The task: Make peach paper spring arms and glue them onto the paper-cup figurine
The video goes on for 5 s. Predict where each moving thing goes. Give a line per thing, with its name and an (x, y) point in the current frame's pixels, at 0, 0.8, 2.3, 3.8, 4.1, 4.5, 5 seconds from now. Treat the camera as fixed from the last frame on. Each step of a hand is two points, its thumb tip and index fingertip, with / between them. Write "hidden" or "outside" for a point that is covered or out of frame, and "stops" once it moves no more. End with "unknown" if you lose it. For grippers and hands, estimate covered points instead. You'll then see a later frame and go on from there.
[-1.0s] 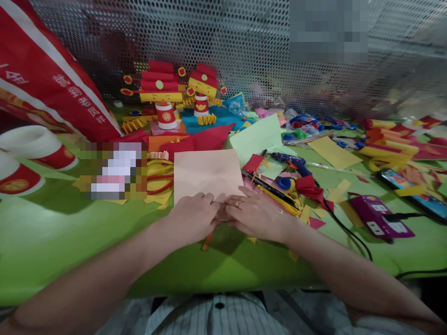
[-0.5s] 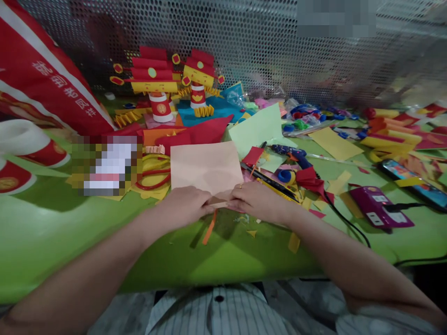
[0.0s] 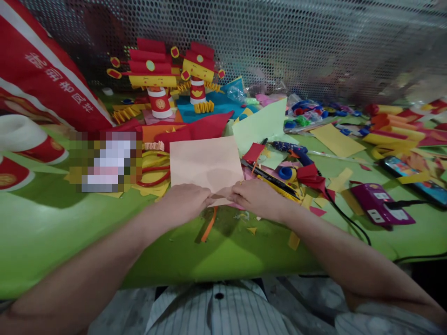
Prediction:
peach paper sheet: (207, 167) (204, 159) stops
left hand: (208, 199)/(203, 205) (205, 191)/(207, 195) (205, 191)/(203, 194) (209, 188)/(205, 193) (205, 186)/(201, 194) stops
right hand: (231, 194)/(234, 199) (239, 177)/(233, 178) (231, 189)/(232, 190) (228, 184)/(227, 187) stops

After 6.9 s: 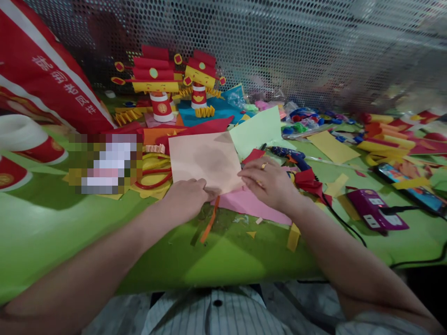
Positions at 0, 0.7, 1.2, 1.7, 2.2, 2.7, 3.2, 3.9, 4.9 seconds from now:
left hand: (197, 198)/(209, 200) (191, 199)/(207, 202) (198, 201)/(207, 202) (199, 197)/(205, 197) (209, 194)/(206, 198) (207, 192)/(205, 198) (211, 191)/(206, 196) (208, 191)/(206, 195) (204, 190)/(204, 192)
right hand: (241, 179)/(234, 180) (231, 204)/(220, 196) (245, 197)/(237, 198) (242, 190)/(236, 186) (230, 188)/(228, 191) (226, 189)/(225, 191) (226, 188)/(225, 193) (226, 187)/(225, 189) (230, 202)/(227, 206)

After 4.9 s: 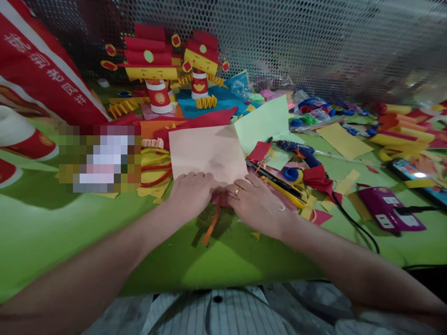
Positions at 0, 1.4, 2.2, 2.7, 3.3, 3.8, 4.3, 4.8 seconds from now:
left hand: (205, 188)/(204, 190) (216, 214)/(212, 200) (220, 224)/(211, 198) (204, 203)/(205, 204) (201, 186)/(197, 194) (198, 184)/(197, 188) (201, 193)/(209, 192) (204, 199)/(209, 192)
right hand: (232, 201)/(230, 204) (238, 204)/(227, 197) (245, 200)/(237, 196) (243, 187)/(236, 187) (240, 179)/(235, 181) (237, 178)/(235, 180) (236, 180)/(231, 180) (234, 199)/(223, 192)

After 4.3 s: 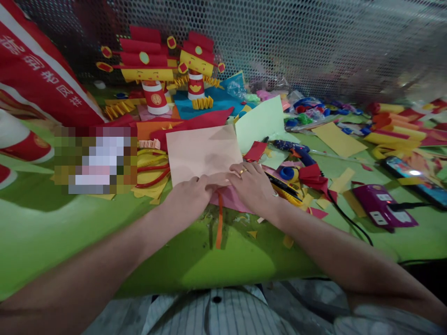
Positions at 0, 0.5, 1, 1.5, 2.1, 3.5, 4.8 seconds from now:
left hand: (198, 193)/(206, 192) (201, 200)/(206, 193) (197, 200)/(202, 197) (193, 191)/(198, 194) (197, 184)/(197, 188) (180, 204)/(186, 207) (196, 195)/(198, 193)
right hand: (233, 180)/(228, 180) (231, 199)/(220, 192) (242, 184)/(233, 184) (242, 180)/(231, 180) (239, 182)/(231, 184) (248, 197)/(239, 188) (244, 187)/(236, 185)

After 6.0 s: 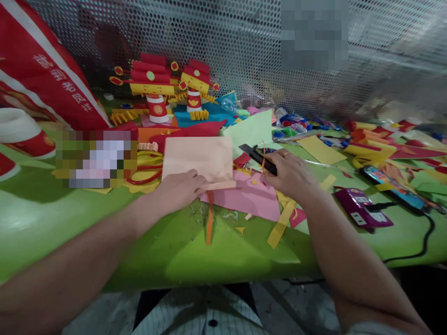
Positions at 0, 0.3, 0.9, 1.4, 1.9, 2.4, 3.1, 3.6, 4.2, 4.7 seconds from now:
peach paper sheet: (198, 163) (182, 164) (186, 170) stops
black and yellow utility knife: (261, 160) (255, 159) (260, 157) (245, 175) (242, 179) (244, 183) (246, 186) (244, 187) stops
left hand: (203, 188)/(204, 183) (196, 186)/(201, 185) (198, 190)/(208, 187) (199, 191)/(212, 190) (202, 190)/(216, 190) stops
right hand: (266, 171)/(263, 160) (267, 168)/(257, 152) (276, 166)/(266, 148) (254, 177)/(242, 168) (252, 182)/(241, 177) (253, 185)/(241, 181) (257, 188)/(241, 186) (254, 190)/(240, 185) stops

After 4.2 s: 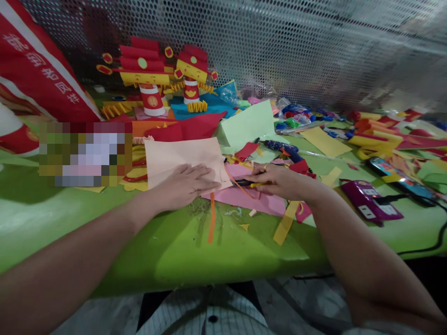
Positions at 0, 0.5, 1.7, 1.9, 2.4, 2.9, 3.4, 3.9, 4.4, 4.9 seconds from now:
black and yellow utility knife: (246, 182) (245, 183) (243, 183) (244, 183) (243, 183) (242, 174) (240, 174) stops
left hand: (197, 189)/(219, 187) (198, 189)/(219, 187) (207, 192)/(221, 185) unknown
right hand: (256, 186)/(239, 183) (255, 186)/(239, 183) (253, 183)/(239, 182) (254, 183)/(240, 181) (253, 184)/(239, 183) (252, 176)/(240, 171) (250, 177)/(237, 173) (251, 178)/(238, 176) stops

